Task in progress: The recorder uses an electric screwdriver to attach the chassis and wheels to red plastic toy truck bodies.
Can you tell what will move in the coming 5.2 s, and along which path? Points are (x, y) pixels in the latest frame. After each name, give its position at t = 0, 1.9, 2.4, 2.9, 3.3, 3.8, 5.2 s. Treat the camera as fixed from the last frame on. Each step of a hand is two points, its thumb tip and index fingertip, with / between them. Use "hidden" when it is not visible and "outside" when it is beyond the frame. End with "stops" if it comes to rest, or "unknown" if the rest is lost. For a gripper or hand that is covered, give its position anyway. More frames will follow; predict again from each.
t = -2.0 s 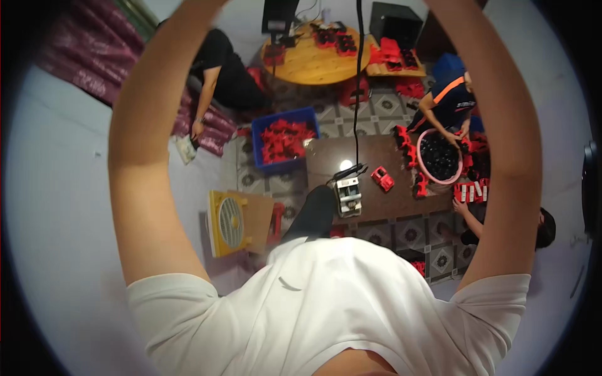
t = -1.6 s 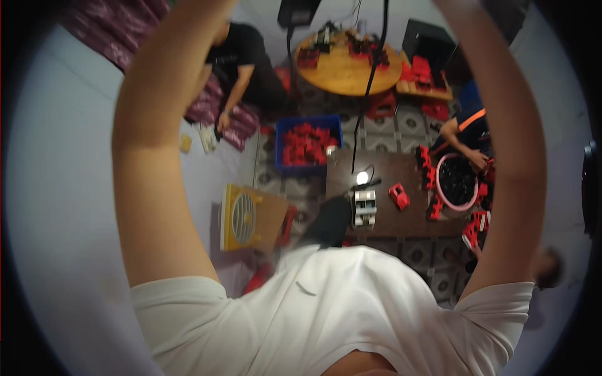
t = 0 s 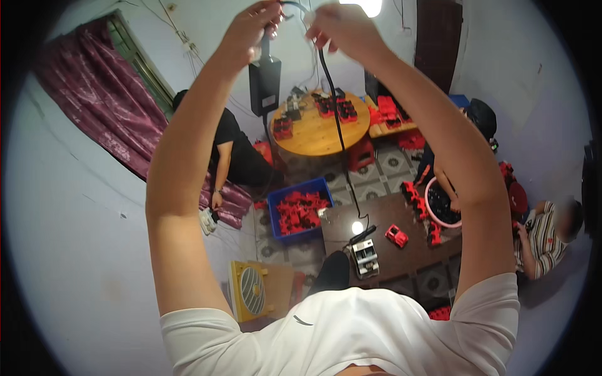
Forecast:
black power adapter with cable: (265, 85) hidden hidden (265, 102) (273, 94) (279, 98) (298, 92)

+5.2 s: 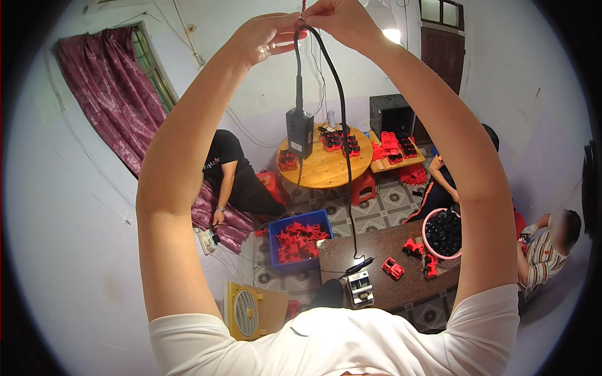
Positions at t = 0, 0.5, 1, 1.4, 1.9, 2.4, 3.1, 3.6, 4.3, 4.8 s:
black power adapter with cable: (300, 133) (299, 134) (292, 140) (297, 125) (290, 138) (303, 140) (295, 136) (295, 135) (294, 133) (310, 140)
red rope: (304, 9) (310, 6) (300, 10) (303, 4) (303, 17) (309, 12) (298, 18) hidden hidden (318, 16)
left hand: (299, 13)/(304, 19) (301, 20)/(305, 20) (297, 20)/(300, 21) (280, 1)/(284, 2) (261, 22)/(260, 25) (301, 33)/(303, 30) (299, 22)/(303, 23) unknown
right hand: (309, 19)/(306, 12) (306, 21)/(307, 20) (302, 13)/(299, 15) (301, 1)/(301, 3) (306, 13)/(304, 16) (302, 18)/(303, 20) (313, 24)/(311, 25) unknown

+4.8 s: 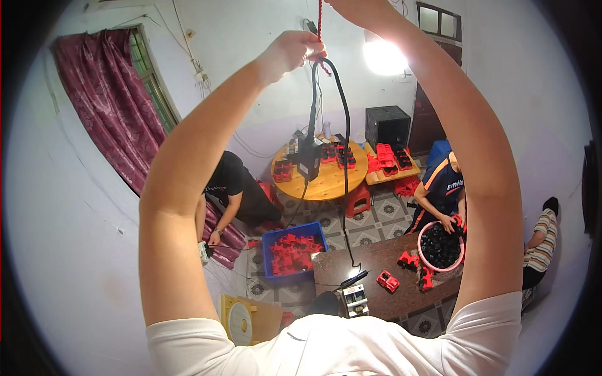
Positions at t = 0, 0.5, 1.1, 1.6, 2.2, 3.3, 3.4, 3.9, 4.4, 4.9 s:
black power adapter with cable: (309, 158) (300, 153) (291, 140) (280, 140) (275, 143) (266, 129) (265, 128) (274, 140) (278, 138) (278, 135)
red rope: (320, 26) (309, 23) outside outside outside outside outside outside outside (286, 3)
left hand: (320, 43)/(322, 48) (315, 38)/(315, 41) (308, 23)/(310, 29) (291, 12)/(299, 20) (290, 8)/(296, 14) outside/(280, 3) outside/(280, 2) (276, 1)/(274, 6) (281, 9)/(277, 8) outside
right hand: outside (323, 61)/(319, 63) (318, 17)/(319, 20) outside outside outside/(293, 6) outside/(291, 5) outside/(282, 5) (285, 2)/(284, 12) outside

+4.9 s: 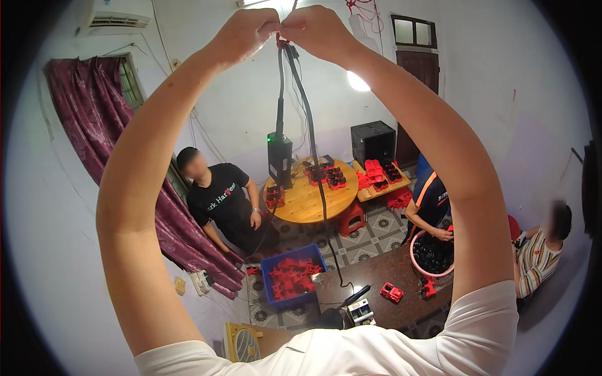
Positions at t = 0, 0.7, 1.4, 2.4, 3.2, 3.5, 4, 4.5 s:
black power adapter with cable: (279, 160) (280, 164) (283, 161) (290, 167) (287, 168) (295, 171) (296, 175) hidden
red rope: (281, 34) (286, 31) (285, 35) (288, 36) (296, 50) (298, 47) hidden hidden
left hand: (273, 25)/(269, 28) (277, 15)/(267, 22) (274, 27)/(270, 38) (275, 32)/(276, 46) (287, 47)/(300, 52) (297, 51)/(309, 59) (293, 64)/(300, 69) (255, 174)/(258, 177)
right hand: (284, 30)/(287, 30) (284, 16)/(281, 24) (290, 30)/(292, 39) (289, 35)/(283, 42) (285, 32)/(287, 39) (291, 31)/(300, 34) unknown

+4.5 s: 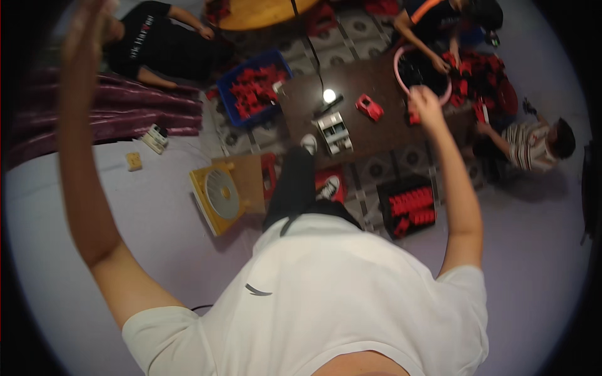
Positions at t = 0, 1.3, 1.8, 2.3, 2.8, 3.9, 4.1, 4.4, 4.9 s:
red plastic stool with flower print: (328, 185) (328, 185) (328, 185) (328, 185) (328, 185) (328, 195) (326, 195) (337, 194) (348, 195)
left hand: (104, 8)/(118, 7) (264, 143)/(263, 136) (281, 187)/(285, 181) (307, 199)/(308, 196) (301, 198)/(300, 195) (299, 194)/(301, 196) (301, 191)/(303, 193) (312, 193)/(310, 192) (330, 194)/(326, 195)
right hand: (413, 88)/(410, 95) (408, 201)/(409, 207) (392, 166)/(397, 167) (384, 220)/(385, 218) (353, 207)/(355, 205) (315, 214)/(312, 210) (331, 203)/(334, 198) (344, 195)/(352, 189) (360, 196)/(366, 190)

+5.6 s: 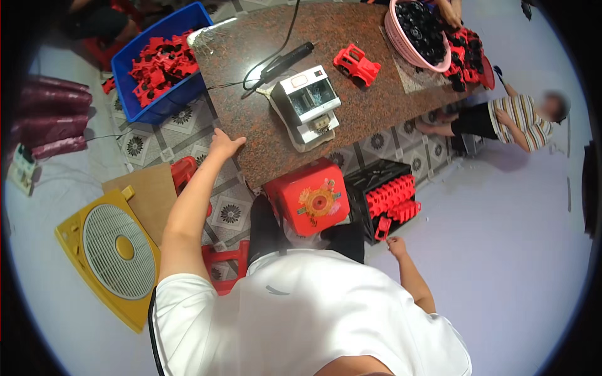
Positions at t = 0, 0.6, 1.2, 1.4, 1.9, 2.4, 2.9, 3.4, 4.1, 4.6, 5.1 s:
white screw feeder machine: (308, 105) (308, 105) (304, 107) (294, 109) (289, 98) (306, 97) stops
red toy truck body with black chassis: (357, 65) (357, 65) (357, 65) (357, 65) (355, 64) (374, 103) (304, 151) (292, 160) (153, 104) hidden hidden
left hand: (241, 139)/(218, 130) (247, 141)/(220, 120) (285, 127)/(280, 117) (275, 125)/(274, 121) (270, 115)/(271, 107) (309, 135)/(303, 116) (298, 165)/(294, 154) (272, 176)/(279, 162) (138, 119)/(146, 106) (189, 106)/(176, 107) (190, 109)/(174, 108)
right hand: (385, 239)/(387, 240) (396, 222)/(402, 220) (332, 112)/(325, 108) (326, 108)/(318, 103) (362, 71)/(374, 52) (392, 91)/(377, 97) (345, 126)/(330, 129) (334, 150)/(322, 145) (337, 110)/(341, 99) stops

